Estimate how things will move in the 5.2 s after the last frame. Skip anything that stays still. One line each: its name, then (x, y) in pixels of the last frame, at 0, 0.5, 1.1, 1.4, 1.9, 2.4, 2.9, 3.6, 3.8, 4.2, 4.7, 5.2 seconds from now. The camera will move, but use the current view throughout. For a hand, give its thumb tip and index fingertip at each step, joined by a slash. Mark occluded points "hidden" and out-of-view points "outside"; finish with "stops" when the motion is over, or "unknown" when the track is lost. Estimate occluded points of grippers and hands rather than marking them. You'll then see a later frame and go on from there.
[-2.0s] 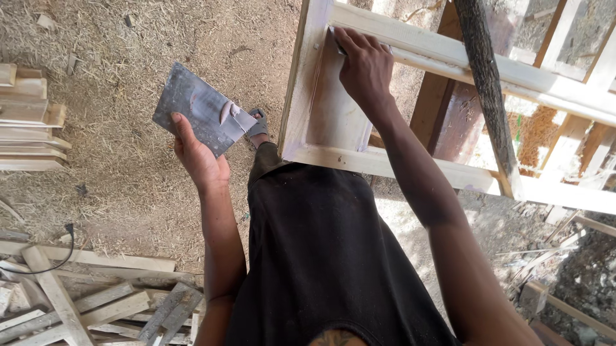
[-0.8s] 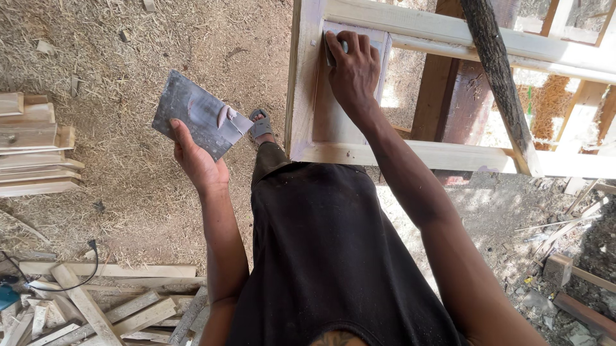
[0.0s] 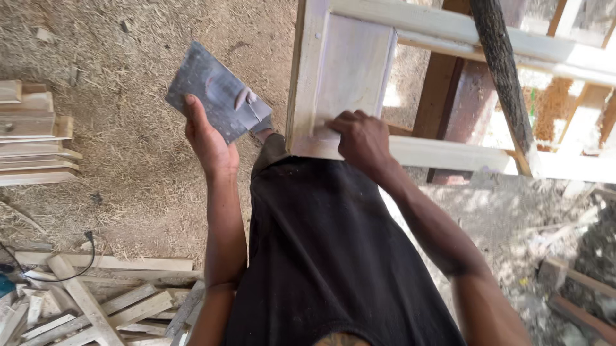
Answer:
large metal putty plate: (217, 92) (240, 76) (235, 81) (147, 129) (92, 141) (198, 102) (267, 79) (237, 78) (200, 89) (208, 102) stops
small metal scraper: (337, 128) (367, 110) (316, 81) (365, 100) (408, 98) (406, 106) (368, 108) (335, 123) (362, 54) (359, 49) (369, 64) (369, 70)
left hand: (186, 102)/(198, 92) (208, 90)/(228, 68) (202, 89)/(223, 71) (122, 143)/(147, 121) (78, 140)/(82, 106) (167, 125)/(194, 106) (243, 90)/(255, 121) (213, 96)/(238, 92) (173, 107)/(179, 86) (182, 115)/(195, 102) (183, 111)/(194, 100) (182, 110)/(188, 103)
right hand: (345, 118)/(331, 117) (352, 109)/(356, 102) (310, 99)/(296, 94) (368, 104)/(360, 90) (408, 103)/(413, 91) (410, 104)/(405, 97) (354, 115)/(354, 111) (345, 116)/(328, 121) (364, 64)/(347, 49) (362, 57)/(353, 42) (359, 76)/(349, 54) (366, 80)/(350, 60)

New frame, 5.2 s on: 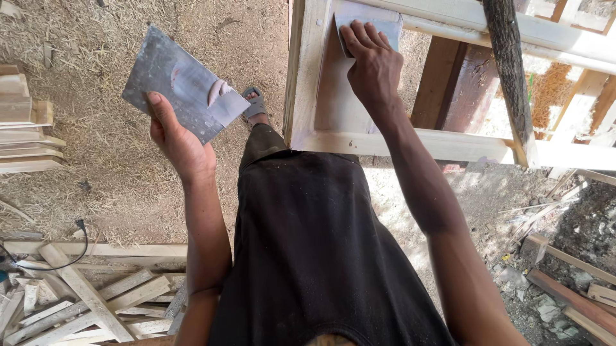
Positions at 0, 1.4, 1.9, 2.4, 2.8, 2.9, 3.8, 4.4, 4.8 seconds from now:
large metal putty plate: (184, 86) (182, 92) (191, 80) (224, 72) (205, 59) (210, 56) (271, 83) (252, 67) (282, 52)
small metal scraper: (366, 37) (347, 57) (341, 91) (319, 106) (372, 96) (372, 81) (352, 67) (464, 63) (426, 98)
left hand: (154, 100)/(163, 89) (150, 104)/(162, 88) (156, 97)/(171, 69) (188, 93)/(207, 63) (166, 78)/(186, 52) (174, 74)/(197, 54) (238, 48)/(288, 65) (216, 53)/(260, 57) (251, 59)/(268, 41)
right hand: (363, 49)/(344, 26) (358, 71)/(331, 61) (335, 92)/(321, 86) (302, 140)/(299, 119) (373, 102)/(364, 86) (381, 93)/(373, 79) (368, 74)/(367, 42) (476, 81)/(486, 40) (426, 96)/(421, 100)

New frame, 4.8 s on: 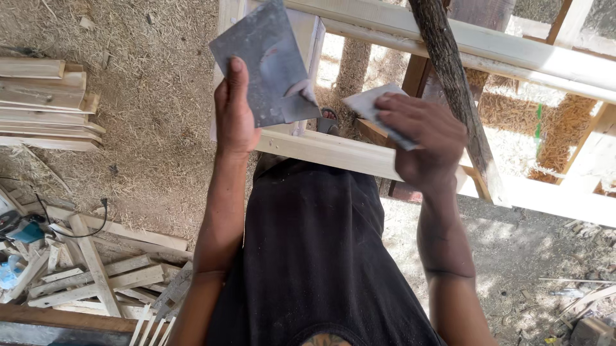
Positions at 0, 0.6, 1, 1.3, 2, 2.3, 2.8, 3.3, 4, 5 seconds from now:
large metal putty plate: (267, 67) (209, 77) (181, 114) (202, 128) (206, 131) (209, 131) (207, 135) (207, 139) (207, 145) (215, 136)
small metal scraper: (387, 115) (351, 113) (331, 104) (319, 106) (310, 115) (308, 115) (311, 114) (317, 109) (329, 97) (307, 103)
left hand: (236, 70)/(259, 59) (176, 82)/(187, 58) (156, 126)/(168, 110) (176, 138)/(183, 123) (183, 141)/(187, 129) (183, 141)/(187, 129) (182, 146)/(185, 132) (181, 150)/(185, 138) (182, 156)/(187, 144) (190, 148)/(195, 133)
right hand: (387, 113)/(382, 116) (367, 117)/(348, 115) (343, 107)/(328, 102) (324, 112)/(312, 105) (327, 127)/(303, 124) (324, 128)/(297, 123) (324, 136)/(297, 123) (323, 128)/(302, 121) (342, 111)/(316, 109) (316, 106)/(304, 103)

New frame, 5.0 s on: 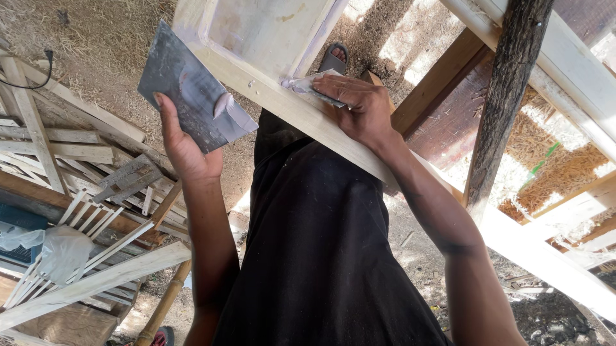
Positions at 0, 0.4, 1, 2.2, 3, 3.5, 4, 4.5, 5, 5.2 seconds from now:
large metal putty plate: (194, 90) (195, 91) (193, 93) (196, 88) (214, 85) (187, 88) (194, 84) (228, 74) (231, 72) (255, 47)
small metal scraper: (320, 87) (324, 89) (338, 96) (351, 81) (350, 84) (324, 82) (348, 93) (358, 116) (403, 111) (385, 100)
left hand: (158, 103)/(168, 74) (157, 104)/(168, 75) (157, 108)/(170, 79) (158, 104)/(172, 73) (161, 112)/(197, 63) (143, 113)/(168, 70) (155, 106)/(181, 70) (186, 98)/(215, 61) (183, 95)/(216, 50) (219, 58)/(254, 73)
right hand: (329, 94)/(316, 88) (336, 96)/(311, 92) (362, 88)/(338, 93) (372, 77)/(349, 80) (364, 79)/(344, 83) (320, 85)/(302, 86) (344, 103)/(324, 105) (361, 113)/(357, 119) (406, 102)/(394, 110) (405, 98)/(402, 89)

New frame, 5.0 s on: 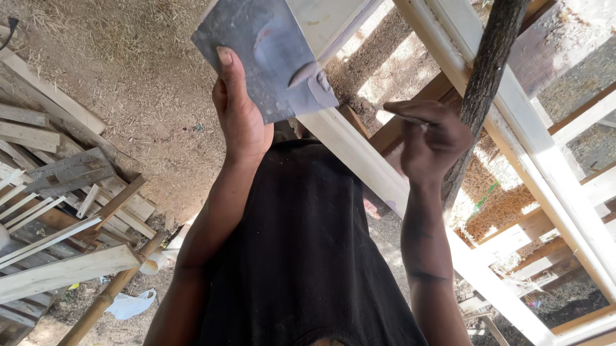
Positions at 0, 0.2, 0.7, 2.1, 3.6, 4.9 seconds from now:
large metal putty plate: (267, 56) (286, 43) (298, 26) outside (285, 13) (229, 54)
small metal scraper: (409, 115) (392, 106) (431, 96) (405, 80) (367, 109) (356, 126)
left hand: (225, 63)/(253, 36) (256, 42)/(275, 68) (271, 28)/(280, 72) (305, 0)/outside (260, 7)/outside (208, 52)/(219, 36)
right hand: (411, 109)/(402, 113) (409, 108)/(409, 98) (429, 103)/(412, 86) (402, 101)/(397, 100) (377, 115)/(369, 104) (368, 133)/(358, 127)

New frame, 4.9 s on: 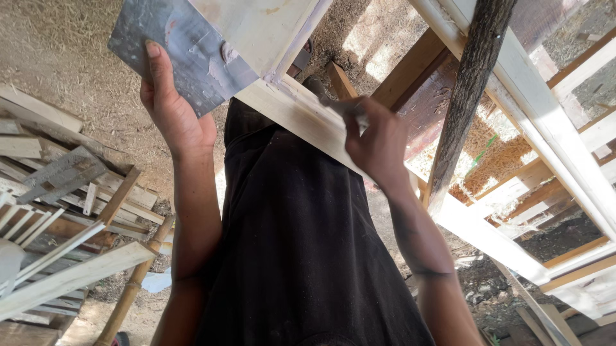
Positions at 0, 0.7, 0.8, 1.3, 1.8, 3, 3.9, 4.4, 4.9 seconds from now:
large metal putty plate: (180, 50) (191, 41) (190, 44) (195, 39) (198, 48) (180, 40) (180, 44) (166, 38) (169, 35)
small metal scraper: (342, 108) (385, 26) (379, 20) (377, 46) (349, 25) (326, 66) (305, 88) (298, 87) (320, 87)
left hand: (154, 55)/(164, 28) (162, 51)/(172, 28) (160, 54)/(166, 29) (162, 45)/(180, 26) (166, 46)/(179, 23) (154, 44)/(152, 13) (151, 46)/(159, 24) (136, 43)/(143, 22) (138, 40)/(139, 15)
right hand: (355, 114)/(344, 109) (388, 29)/(401, 12) (379, 25)/(394, 10) (378, 42)/(380, 39) (352, 14)/(346, 16) (329, 78)/(325, 54) (313, 73)/(315, 58) (308, 69)/(312, 46) (334, 73)/(341, 51)

